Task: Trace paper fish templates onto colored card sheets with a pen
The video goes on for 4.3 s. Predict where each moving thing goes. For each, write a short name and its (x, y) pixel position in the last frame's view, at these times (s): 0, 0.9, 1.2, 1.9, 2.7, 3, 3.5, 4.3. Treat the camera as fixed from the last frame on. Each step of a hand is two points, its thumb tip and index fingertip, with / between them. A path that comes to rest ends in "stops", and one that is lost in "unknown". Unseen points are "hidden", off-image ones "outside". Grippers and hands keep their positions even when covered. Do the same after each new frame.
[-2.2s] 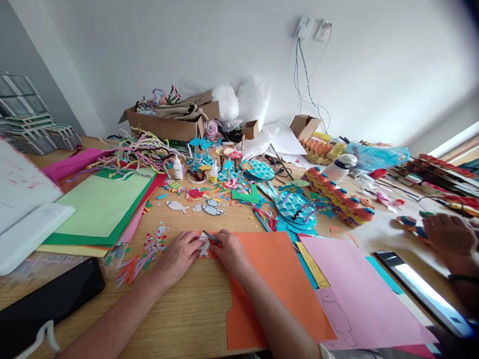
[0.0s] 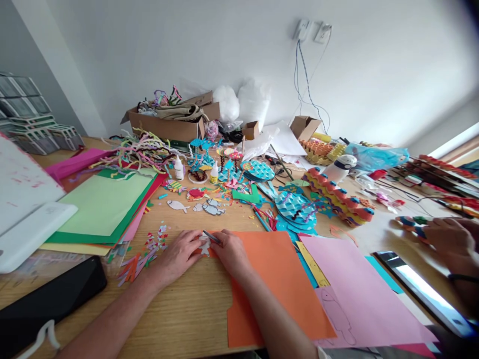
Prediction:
pen with black tip and end cap: (213, 238) (261, 253) (267, 241) (228, 230) (222, 242) (222, 244) stops
left hand: (200, 252)/(209, 243) (200, 250)/(206, 244) (199, 250)/(207, 245) (200, 251)/(207, 247) (197, 255)/(206, 249) (197, 254)/(207, 248) (196, 254)/(206, 247) (188, 252)/(206, 247)
right hand: (212, 245)/(208, 243) (257, 245)/(256, 225) (258, 228)/(247, 220) (215, 229)/(216, 229) (213, 239)/(206, 235) (213, 244)/(206, 236) stops

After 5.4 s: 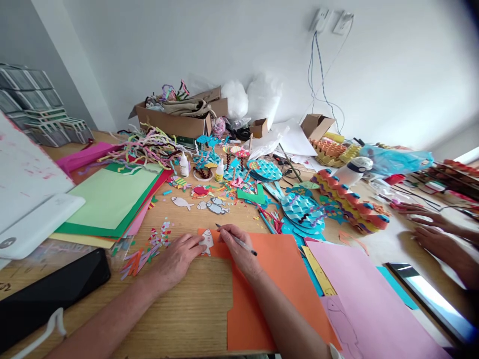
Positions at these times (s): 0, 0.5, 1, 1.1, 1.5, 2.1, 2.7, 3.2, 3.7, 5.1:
pen with black tip and end cap: (237, 239) (226, 229) (220, 230) (220, 230) (218, 231) (221, 228) (223, 225) stops
right hand: (222, 231)/(217, 234) (213, 234)/(212, 233) (209, 238)/(207, 236) (208, 239)/(206, 236) (208, 240)/(206, 237) (210, 235)/(208, 234) (213, 231)/(211, 230) (214, 229)/(213, 228) stops

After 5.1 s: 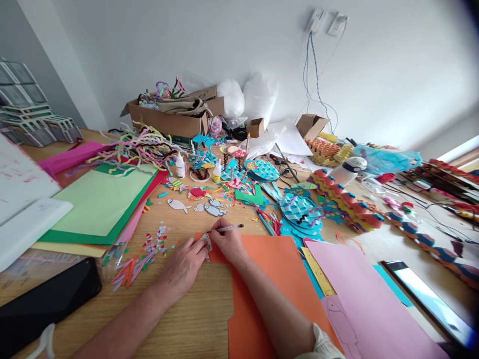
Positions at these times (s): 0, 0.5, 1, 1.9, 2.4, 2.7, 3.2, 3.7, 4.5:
pen with black tip and end cap: (225, 228) (227, 234) (228, 233) (229, 242) (231, 252) (232, 254) (228, 271) (223, 281) (234, 261)
right hand: (215, 232)/(214, 232) (217, 237)/(217, 238) (216, 233)/(216, 235) (220, 245)/(219, 247) (221, 252)/(219, 254) (221, 252)/(219, 255) (217, 258)/(214, 260) (216, 262)/(211, 265) (221, 254)/(220, 258)

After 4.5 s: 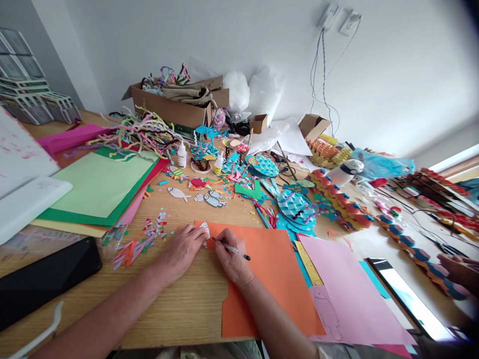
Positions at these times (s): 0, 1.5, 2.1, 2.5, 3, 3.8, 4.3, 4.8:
right hand: (219, 242)/(218, 245) (214, 247)/(212, 251) (218, 252)/(215, 254) (219, 248)/(218, 252) (213, 252)/(210, 253) (218, 252)/(215, 253) (213, 251)/(210, 253) (212, 253)/(209, 253)

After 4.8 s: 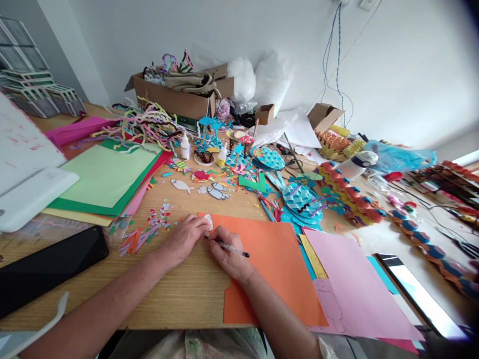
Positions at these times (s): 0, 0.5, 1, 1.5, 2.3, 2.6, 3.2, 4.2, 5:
pen with black tip and end cap: (228, 246) (231, 247) (232, 240) (228, 234) (224, 236) (224, 239) (227, 240) (220, 234) (219, 234)
left hand: (207, 231)/(214, 231) (207, 231)/(213, 231) (205, 231)/(212, 231) (200, 228)/(211, 228) (203, 231)/(211, 233) (203, 230)/(211, 233) (202, 231)/(211, 232) (203, 234)/(206, 235) (198, 235)/(209, 235)
right hand: (215, 243)/(212, 244) (215, 243)/(212, 244) (216, 240)/(214, 240) (215, 235)/(213, 235) (213, 237)/(209, 237) (212, 241)/(207, 241) (212, 240)/(211, 241) (208, 235)/(206, 223) (207, 235)/(206, 224)

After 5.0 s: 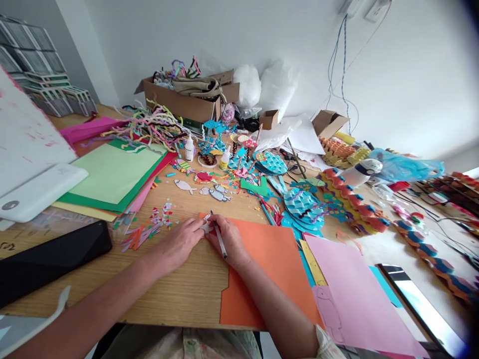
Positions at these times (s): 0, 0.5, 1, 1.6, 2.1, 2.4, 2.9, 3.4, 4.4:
pen with black tip and end cap: (219, 234) (219, 235) (220, 234) (221, 234) (222, 234) (228, 230) (223, 223) stops
left hand: (199, 235)/(209, 236) (194, 256)/(205, 244) (198, 255)/(211, 243) (201, 256)/(209, 245) stops
right hand: (207, 235)/(207, 224) (209, 235)/(207, 224) (212, 232)/(206, 223) (214, 233)/(208, 224) (214, 234)/(208, 224) (213, 224)/(209, 223) (212, 231)/(207, 231) (211, 230)/(205, 232) (206, 225)/(204, 226)

